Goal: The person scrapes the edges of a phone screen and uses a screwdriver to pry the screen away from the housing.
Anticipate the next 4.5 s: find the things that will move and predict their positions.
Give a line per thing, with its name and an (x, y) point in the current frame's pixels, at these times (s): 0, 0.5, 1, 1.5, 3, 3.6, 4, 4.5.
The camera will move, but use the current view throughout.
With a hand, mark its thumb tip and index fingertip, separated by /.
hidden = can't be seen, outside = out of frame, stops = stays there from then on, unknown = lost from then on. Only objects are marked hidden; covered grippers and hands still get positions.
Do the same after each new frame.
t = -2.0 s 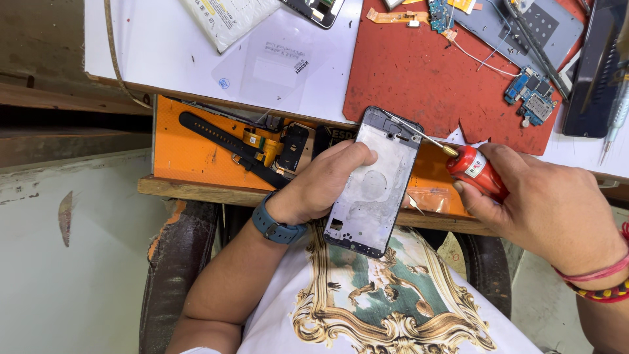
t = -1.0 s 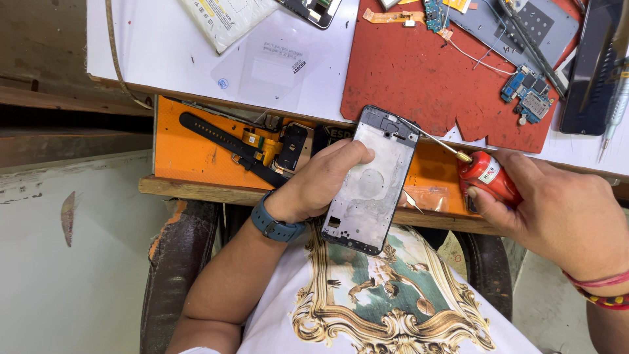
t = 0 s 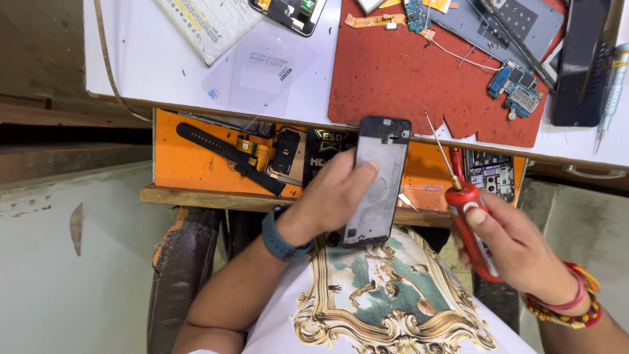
black phone housing with silver plate: (376, 183) (383, 183) (382, 183) (382, 182) (384, 144) (376, 171) stops
red electric screwdriver tool: (469, 220) (445, 229) (441, 230) (438, 231) (496, 214) (468, 184) (454, 176) (453, 174)
left hand: (373, 164)/(388, 167) (381, 172)/(390, 161) (382, 171)/(389, 159) (382, 170)/(390, 158) (368, 146)/(389, 125) (364, 154)/(387, 157) (370, 157)/(384, 172) (368, 156)/(384, 169)
right hand: (472, 210)/(449, 210) (459, 212)/(427, 227) (454, 214)/(421, 225) (450, 215)/(422, 232) (527, 204)/(473, 197) (455, 200)/(467, 173) (441, 193)/(457, 153) (441, 191)/(454, 158)

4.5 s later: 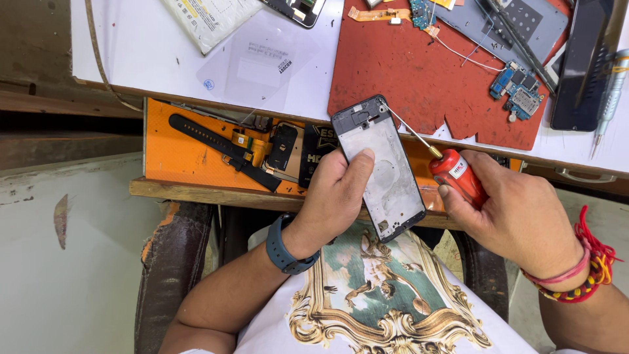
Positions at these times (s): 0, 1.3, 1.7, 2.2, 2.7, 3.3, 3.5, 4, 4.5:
black phone housing with silver plate: (378, 168) (378, 166) (375, 164) (374, 164) (374, 163) (362, 156) (359, 154) (359, 157) (364, 160)
red electric screwdriver tool: (456, 174) (454, 176) (459, 175) (468, 173) (468, 172) (515, 138) (514, 134) (495, 146) (488, 159)
left hand: (371, 154)/(386, 167) (370, 151)/(384, 166) (372, 152)/(382, 171) (371, 150)/(383, 165) (371, 149)/(384, 163) (364, 139)/(357, 152) (360, 138)/(353, 153) (356, 138)/(364, 152) (358, 142)/(374, 152)
right hand: (443, 191)/(457, 157) (442, 193)/(458, 168) (447, 193)/(466, 161) (455, 191)/(474, 149) (457, 191)/(473, 146) (513, 156)/(525, 105) (513, 156)/(523, 103) (484, 163)/(505, 119) (478, 175)/(503, 136)

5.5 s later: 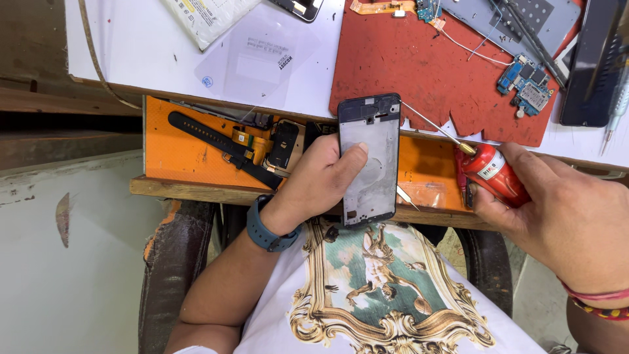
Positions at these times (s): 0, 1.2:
red electric screwdriver tool: (491, 171) (458, 168)
right hand: (482, 185)/(506, 144) (444, 189)/(468, 140)

